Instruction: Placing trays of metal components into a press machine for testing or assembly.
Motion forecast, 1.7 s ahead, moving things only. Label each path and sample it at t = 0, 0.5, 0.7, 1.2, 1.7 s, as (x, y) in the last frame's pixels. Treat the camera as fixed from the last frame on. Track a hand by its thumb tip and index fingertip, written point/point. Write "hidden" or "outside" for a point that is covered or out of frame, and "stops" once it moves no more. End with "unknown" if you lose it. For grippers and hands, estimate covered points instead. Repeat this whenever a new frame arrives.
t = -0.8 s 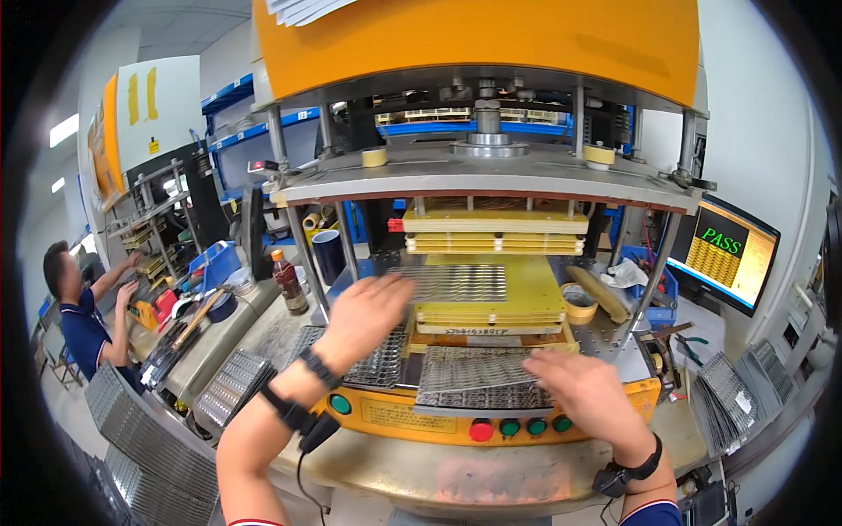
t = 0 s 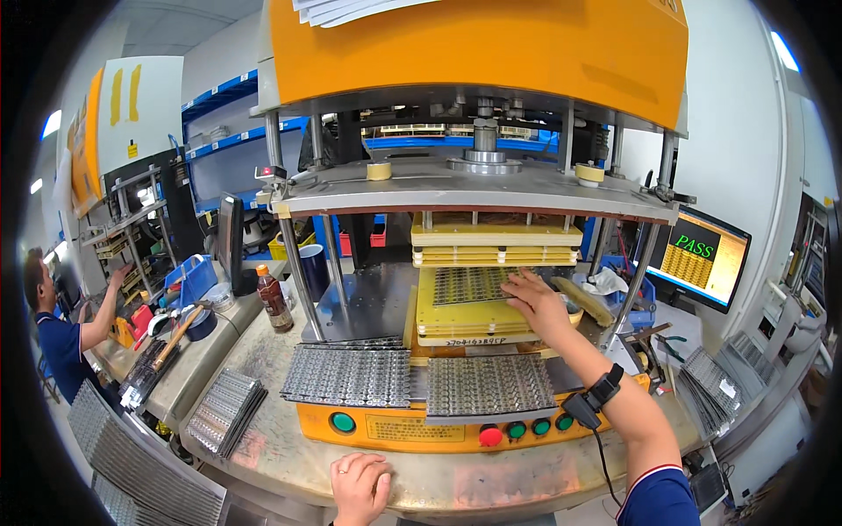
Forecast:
left hand: (390, 474)/(389, 471) (387, 473)/(388, 471) (386, 469)/(385, 470) (381, 461)/(365, 436) (394, 439)/(371, 395)
right hand: (510, 302)/(504, 285) (507, 301)/(504, 288) (509, 313)/(510, 296) (495, 445)/(490, 411) (500, 442)/(494, 409)

